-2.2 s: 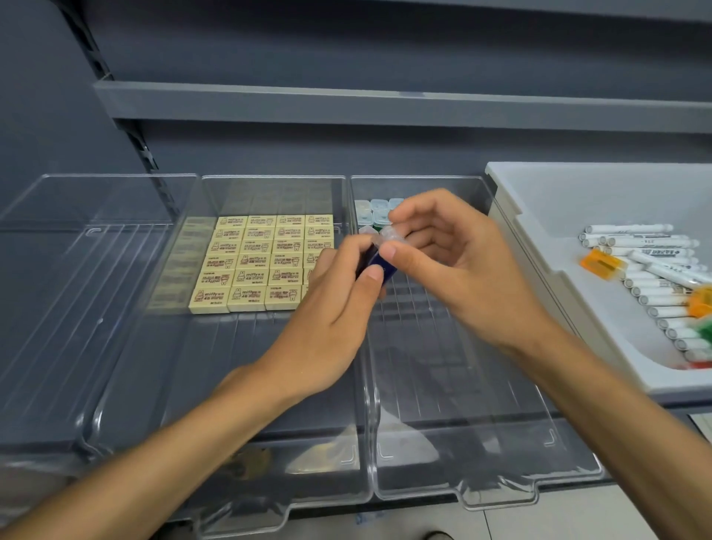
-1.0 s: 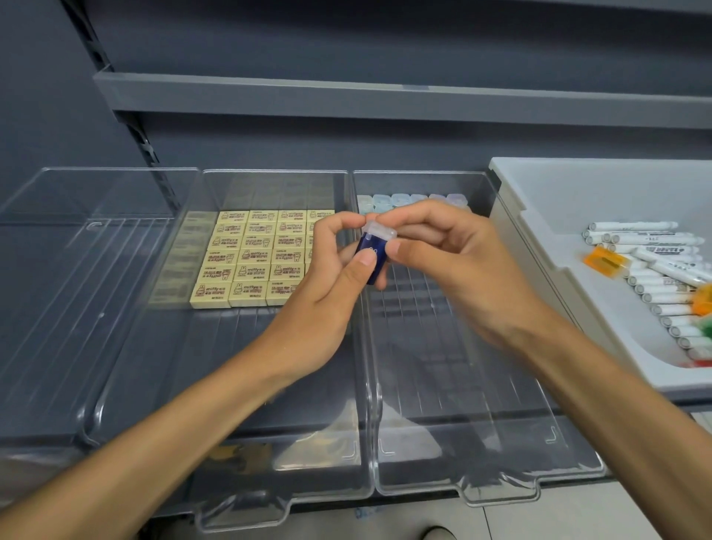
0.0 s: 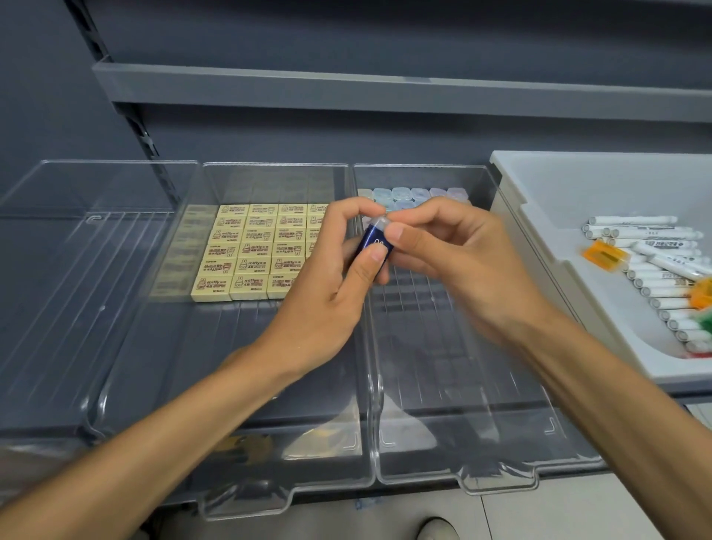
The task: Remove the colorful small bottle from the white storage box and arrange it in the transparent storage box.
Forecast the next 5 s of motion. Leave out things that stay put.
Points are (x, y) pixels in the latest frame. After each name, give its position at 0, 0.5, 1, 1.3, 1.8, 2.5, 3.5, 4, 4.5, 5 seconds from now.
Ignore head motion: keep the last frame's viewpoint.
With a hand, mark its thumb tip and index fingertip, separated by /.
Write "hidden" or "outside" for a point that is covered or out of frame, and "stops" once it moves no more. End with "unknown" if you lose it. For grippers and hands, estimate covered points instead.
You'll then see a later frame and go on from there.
small blue bottle: (373, 241) (382, 238) (415, 218) (414, 215) (411, 210) (388, 230) (402, 228) (392, 225) stops
left hand: (385, 244)/(391, 216) (411, 249)/(390, 213) (399, 258)/(391, 205) (376, 247)/(384, 223) (381, 246)/(385, 219) (380, 249)/(382, 218) (368, 235)/(373, 222) (367, 236)/(373, 220) (366, 235)/(372, 220) (384, 210)/(389, 183)
right hand: (393, 234)/(384, 230) (398, 227)/(389, 228) (424, 205)/(429, 191) (418, 200)/(416, 189) (413, 211)/(411, 193) (382, 239)/(399, 218) (380, 235)/(404, 216) (387, 234)/(400, 219) (394, 244)/(389, 199) (488, 186)/(486, 171)

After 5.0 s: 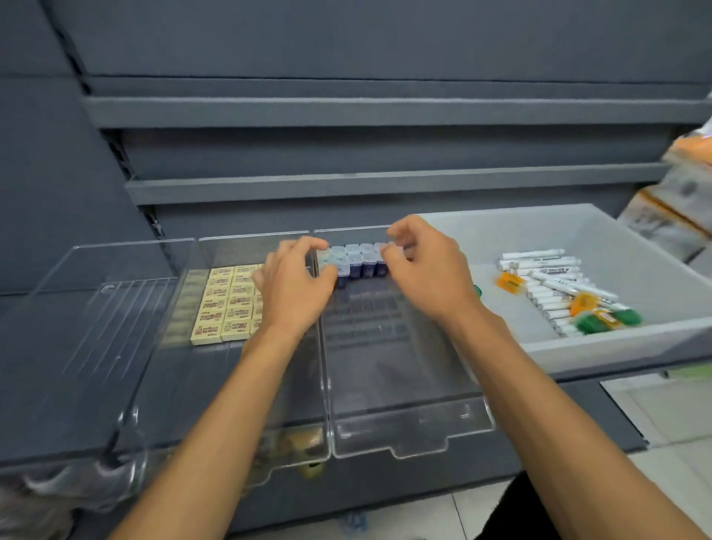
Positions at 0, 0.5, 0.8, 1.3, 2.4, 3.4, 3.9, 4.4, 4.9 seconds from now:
small green bottle: hidden hidden hidden hidden hidden (470, 311) (470, 311) (473, 313) (486, 298)
small orange bottle: (511, 283) (511, 283) (511, 283) hidden hidden hidden hidden (527, 309) (528, 258)
left hand: (328, 264)/(330, 246) (496, 278)/(499, 244) (503, 288)/(511, 256) (521, 299)/(533, 280) (519, 347)/(492, 325) (515, 356)/(504, 348) (527, 353)/(506, 348) (538, 334)/(522, 327) (551, 268)/(531, 274)
right hand: (387, 244)/(387, 235) (558, 292)/(572, 265) (539, 278)/(553, 253) (561, 269)/(556, 257) (531, 269)/(527, 256) (523, 270)/(519, 259) (522, 269)/(518, 259) (524, 264)/(520, 256) (543, 233)/(531, 231)

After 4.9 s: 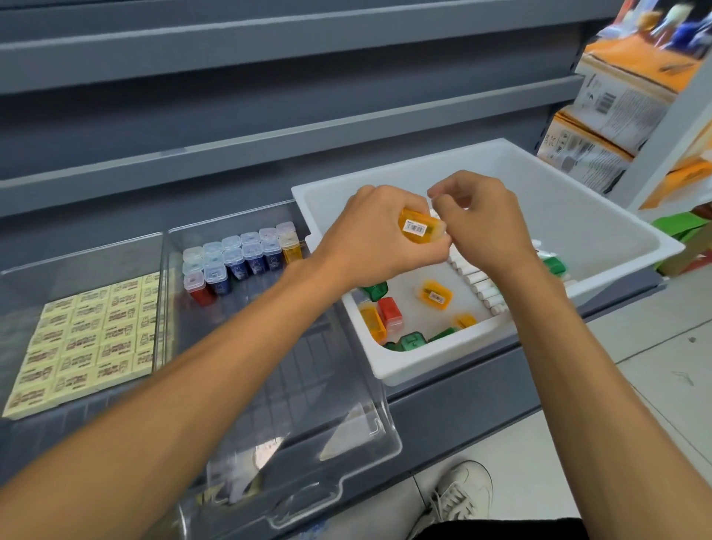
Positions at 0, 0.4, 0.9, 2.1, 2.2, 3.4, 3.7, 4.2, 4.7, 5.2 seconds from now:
small green bottle: (375, 289) (330, 238) (143, 322) (18, 356) (38, 339) (212, 277) (199, 287) stops
small orange bottle: (421, 227) (301, 147) (4, 253) outside outside (20, 365) (44, 358) (44, 378) (2, 395) (43, 415)
small orange bottle: hidden hidden hidden (82, 401) (79, 396) (100, 376) (113, 372) (120, 380) (107, 403) (100, 430)
left hand: (446, 237)/(423, 250) (345, 137)/(342, 174) (119, 208)/(137, 244) (50, 335)/(110, 343) (50, 335)/(93, 344) (86, 327)/(110, 331) (95, 324)/(122, 325) (103, 334)/(133, 331) (117, 345)/(137, 329) (154, 386)/(150, 322)
right hand: (440, 190)/(428, 189) (419, 179)/(405, 182) (196, 252)/(176, 246) (100, 346)/(108, 336) (110, 334)/(110, 321) (249, 274)/(253, 266) (237, 281)/(240, 272) (264, 298)/(266, 263) (194, 345)/(181, 334) (152, 361)/(152, 327)

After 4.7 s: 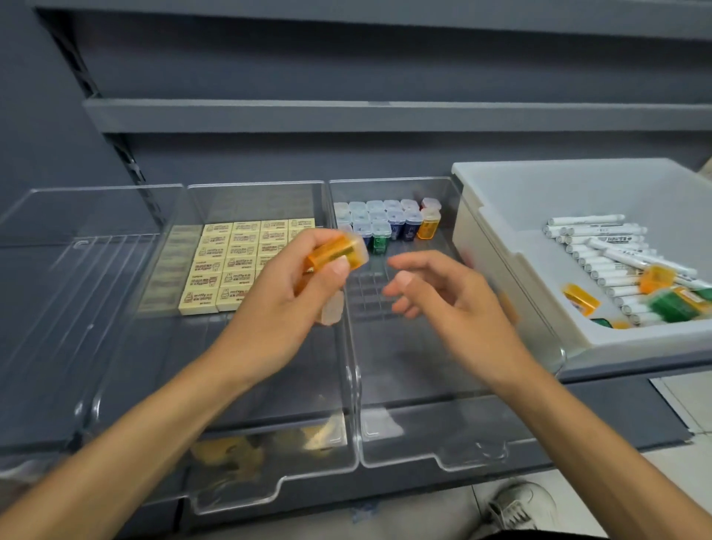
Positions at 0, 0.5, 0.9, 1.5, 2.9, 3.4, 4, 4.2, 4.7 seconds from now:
small orange bottle: (337, 254) (369, 278) (364, 271) (411, 228) (397, 235) stops
small orange bottle: (326, 306) (320, 328) (313, 319) (309, 289) (316, 259) (363, 288) (371, 281) (374, 280) (420, 256)
left hand: (350, 254)/(360, 247) (377, 300)/(377, 242) (374, 302)/(362, 260) (302, 254)/(340, 256) (333, 254)/(346, 227) (380, 309)/(383, 237) (401, 313)/(387, 255) (398, 312)/(391, 255) (398, 289)/(412, 256)
right hand: (396, 276)/(385, 263) (382, 275)/(371, 249) (374, 272)/(362, 245) (417, 230)/(417, 211) (408, 237)/(403, 235) (370, 290)/(376, 278) (383, 280)/(368, 278) (375, 286)/(368, 280) (414, 251)/(419, 253)

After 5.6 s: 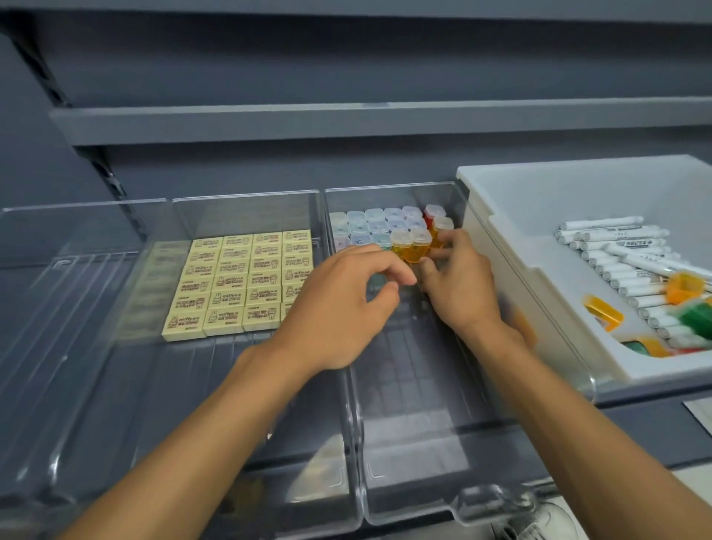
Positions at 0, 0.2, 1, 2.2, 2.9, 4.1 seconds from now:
bunch of small orange, red and blue bottles: hidden hidden hidden (544, 334) (543, 327) (581, 222)
left hand: (394, 282)/(416, 283) (401, 283)/(423, 272) (639, 239)/(634, 207) (594, 363)/(578, 345) (611, 363)/(592, 369) (637, 172)/(645, 198)
right hand: (424, 257)/(433, 236) (430, 264)/(429, 250) (710, 232)/(695, 234) (598, 220)/(586, 216) (601, 213)/(584, 216) outside

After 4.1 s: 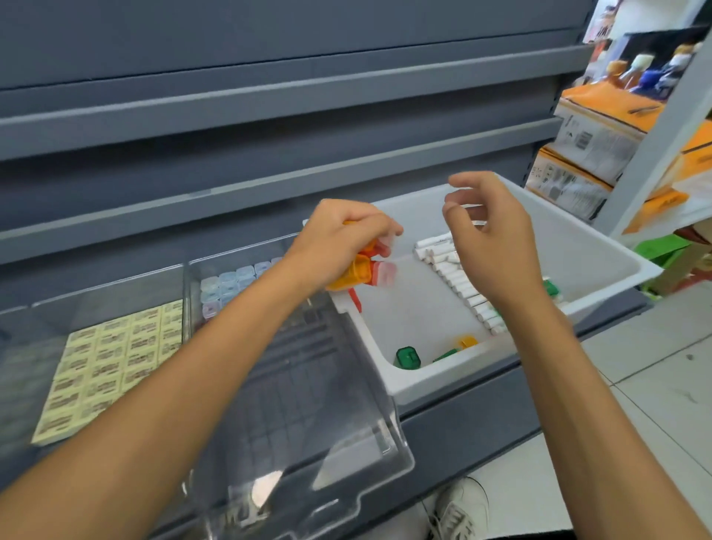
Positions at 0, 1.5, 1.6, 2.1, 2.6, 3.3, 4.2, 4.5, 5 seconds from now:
small red bottle: (376, 247) (82, 406) (56, 417) (87, 410) (94, 379) (88, 381) (205, 340) (251, 326) (287, 325)
bunch of small orange, red and blue bottles: (359, 272) (72, 452) (65, 456) (81, 455) (97, 451) (71, 449) (107, 407) (109, 412) (112, 410)
left hand: (388, 228)/(396, 247) (73, 385)/(102, 382) (75, 386)/(96, 390) (69, 383)/(117, 384) (78, 390)/(143, 370) (50, 387)/(106, 367) (151, 394)/(140, 365) (153, 394)/(144, 364) (160, 393)/(149, 366)
right hand: (452, 201)/(448, 181) outside/(41, 389) (12, 454)/(37, 405) (55, 435)/(74, 388) (98, 386)/(75, 374) (85, 387)/(71, 365) (210, 339)/(188, 335) (258, 323)/(247, 313) (285, 334)/(273, 312)

